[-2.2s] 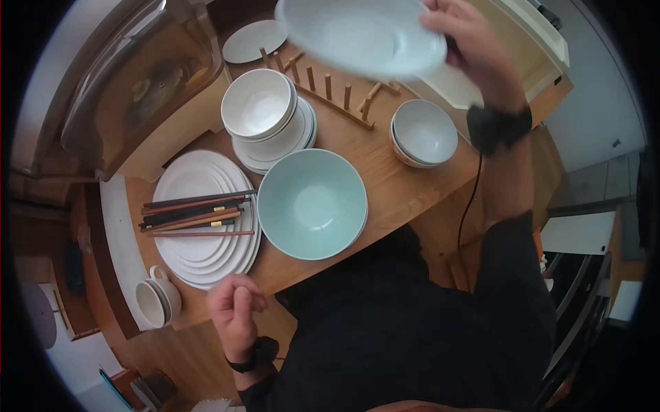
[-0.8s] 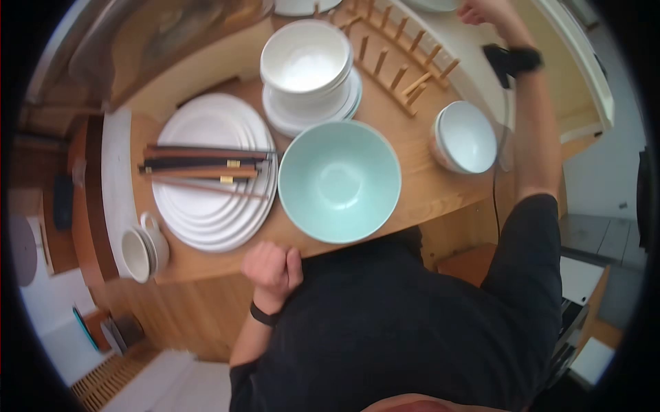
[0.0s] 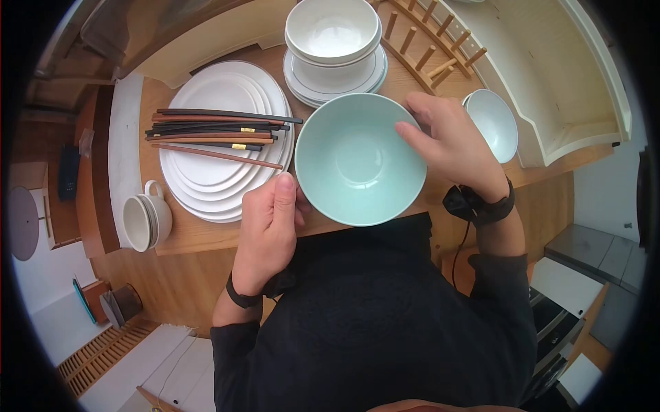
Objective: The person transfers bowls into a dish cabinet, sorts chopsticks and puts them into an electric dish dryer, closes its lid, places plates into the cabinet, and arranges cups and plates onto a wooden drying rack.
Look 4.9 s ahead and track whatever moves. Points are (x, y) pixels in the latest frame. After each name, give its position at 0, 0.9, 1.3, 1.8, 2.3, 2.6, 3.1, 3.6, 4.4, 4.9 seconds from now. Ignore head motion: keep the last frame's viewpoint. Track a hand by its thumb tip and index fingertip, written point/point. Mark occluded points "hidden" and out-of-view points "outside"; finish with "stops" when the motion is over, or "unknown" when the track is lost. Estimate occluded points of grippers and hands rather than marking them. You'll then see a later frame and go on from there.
mint green bowl: (360, 160) (366, 167) outside outside outside stops
mint green bowl: hidden hidden (339, 187) (316, 191) (330, 162) (384, 148) outside outside stops
left hand: (286, 176)/(306, 205) (325, 222)/(315, 153) (308, 241)/(305, 161) (286, 245)/(280, 172) (295, 219)/(286, 143) (322, 236)/(308, 140) (285, 217)/(286, 229) (291, 210)/(288, 225) (290, 208)/(288, 221) (302, 215)/(298, 226)
right hand: (401, 126)/(419, 128) (435, 125)/(433, 115) outside/(502, 4) outside outside/(463, 5) (462, 101)/(455, 80) outside outside outside (450, 216)/(447, 186)

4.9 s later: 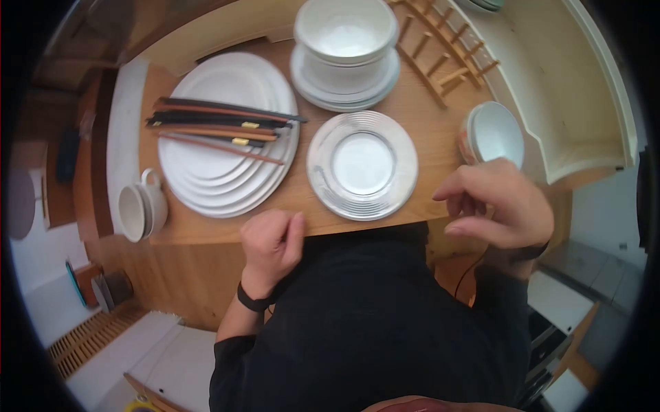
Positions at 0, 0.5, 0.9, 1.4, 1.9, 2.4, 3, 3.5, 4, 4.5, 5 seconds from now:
bunch of brown and black chopsticks: (222, 126) (222, 126) (222, 126) (222, 126) (222, 126) (222, 126) (222, 126) (199, 61) (355, 60) (394, 112) (354, 45)
left hand: (299, 216)/(295, 226) (212, 188)/(208, 178) (250, 189)/(249, 185) (296, 218)/(297, 216) (306, 210)/(307, 215) (289, 217)/(286, 217) (191, 134)/(204, 106) (180, 89)/(176, 83) (449, 125)/(397, 160) (474, 174)/(439, 151) outside/(396, 1)
right hand: (449, 230)/(449, 199) (415, 215)/(413, 204) (426, 195)/(429, 187) (506, 159)/(533, 122) (472, 142)/(498, 88) (430, 167)/(425, 107) (391, 92)/(382, 88) (441, 87)/(427, 87) (332, 177)/(324, 107) (337, 165)/(343, 102) (369, 166)/(357, 136)

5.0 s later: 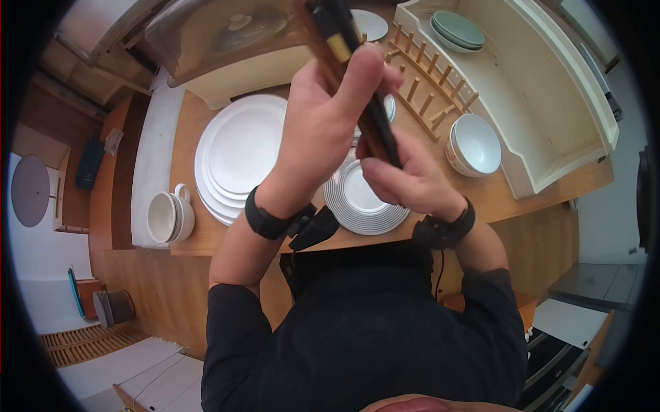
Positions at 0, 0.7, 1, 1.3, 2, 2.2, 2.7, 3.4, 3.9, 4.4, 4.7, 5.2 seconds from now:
bunch of brown and black chopsticks: (359, 88) (366, 77) (373, 75) (375, 79) (378, 77) (374, 80) (386, 78) (428, 69) (373, 189) (320, 105) (424, 72) (415, 87)
left hand: (358, 47)/(381, 58) (333, 91)/(335, 85) (312, 77)/(312, 60) (344, 116)/(361, 101) (344, 89)/(347, 81) (345, 94)/(344, 96) (328, 86)/(335, 86) (287, 72)/(303, 84) (370, 123)/(371, 141) (321, 85)/(337, 95) (319, 79)/(331, 99) (334, 88)/(344, 94)
right hand: (371, 167)/(362, 148) (362, 118)/(349, 115) (366, 115)/(354, 114) (381, 116)/(361, 125) (365, 123)/(350, 131) (361, 126)/(345, 133) (368, 118)/(352, 126) (391, 107)/(376, 104) (378, 114)/(372, 103) (447, 72)/(450, 50) (394, 96)/(383, 106) (371, 116)/(359, 119)

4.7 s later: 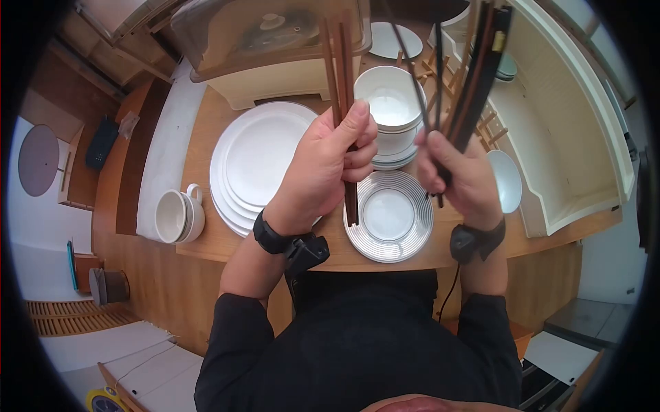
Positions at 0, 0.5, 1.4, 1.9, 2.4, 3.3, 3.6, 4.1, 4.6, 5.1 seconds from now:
bunch of brown and black chopsticks: (464, 108) (452, 122) (354, 124) (332, 109) (313, 119) (316, 111) (330, 112) (319, 112) (365, 145) (342, 118)
left hand: (359, 104)/(370, 128) (375, 116)/(382, 124) (372, 115)/(383, 135) (366, 108)/(366, 144) (328, 86)/(344, 119) (333, 92)/(352, 114) (374, 118)/(383, 118) (374, 122)/(371, 122) (394, 140)/(400, 173) (366, 110)/(379, 121)
right hand: (434, 133)/(420, 140) (407, 151)/(393, 151) (485, 108)/(476, 93) (421, 145)/(409, 147) (418, 146)/(402, 162) (400, 157)/(378, 175) (401, 162)/(385, 183) (392, 164)/(380, 160) (419, 155)/(414, 137) (478, 114)/(465, 98)

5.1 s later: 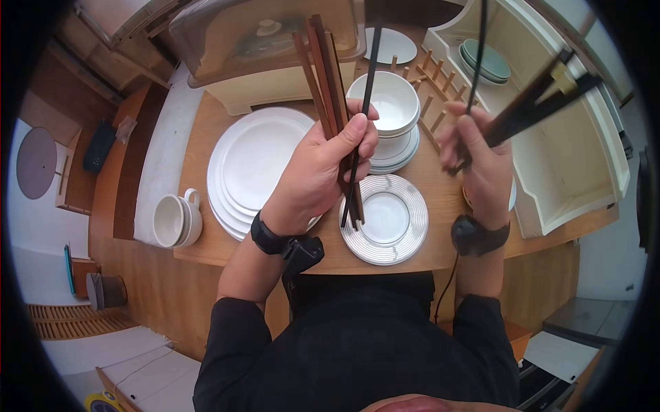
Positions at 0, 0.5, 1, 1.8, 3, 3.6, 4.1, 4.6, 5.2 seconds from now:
bunch of brown and black chopsticks: (337, 124) (332, 121) (311, 116) (370, 147) (327, 124) (321, 127) (366, 153) (366, 150) (339, 127)
left hand: (360, 116)/(374, 126) (363, 120)/(370, 129) (324, 92)/(339, 126) (411, 181)/(406, 189) (358, 112)/(370, 136) (337, 101)/(348, 128) (393, 149)/(396, 171) (397, 154)/(398, 172) (361, 111)/(371, 136)
right hand: (470, 118)/(458, 101) (409, 150)/(402, 155) (410, 155)/(389, 168) (424, 138)/(406, 108) (415, 148)/(397, 155) (415, 145)/(397, 139) (410, 155)/(390, 134) (411, 152)/(391, 126) (436, 133)/(426, 140)

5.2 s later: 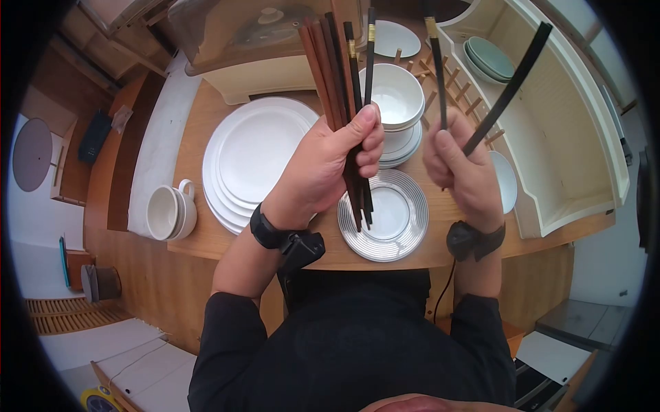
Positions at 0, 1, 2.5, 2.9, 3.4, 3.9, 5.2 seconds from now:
bunch of brown and black chopsticks: (342, 118) (324, 110) (375, 154) (359, 160) (471, 205) (488, 187) (424, 183)
left hand: (367, 103)/(376, 129) (354, 99)/(366, 112) (395, 121)/(398, 150) (362, 100)/(360, 128) (448, 173)/(468, 192) (408, 224)/(421, 163) (423, 206)/(426, 186)
right hand: (443, 129)/(432, 136) (426, 141)/(406, 150) (382, 213)/(399, 151) (400, 193)/(403, 156) (508, 232)/(465, 222) (466, 154)/(448, 172) (365, 209)/(392, 201)

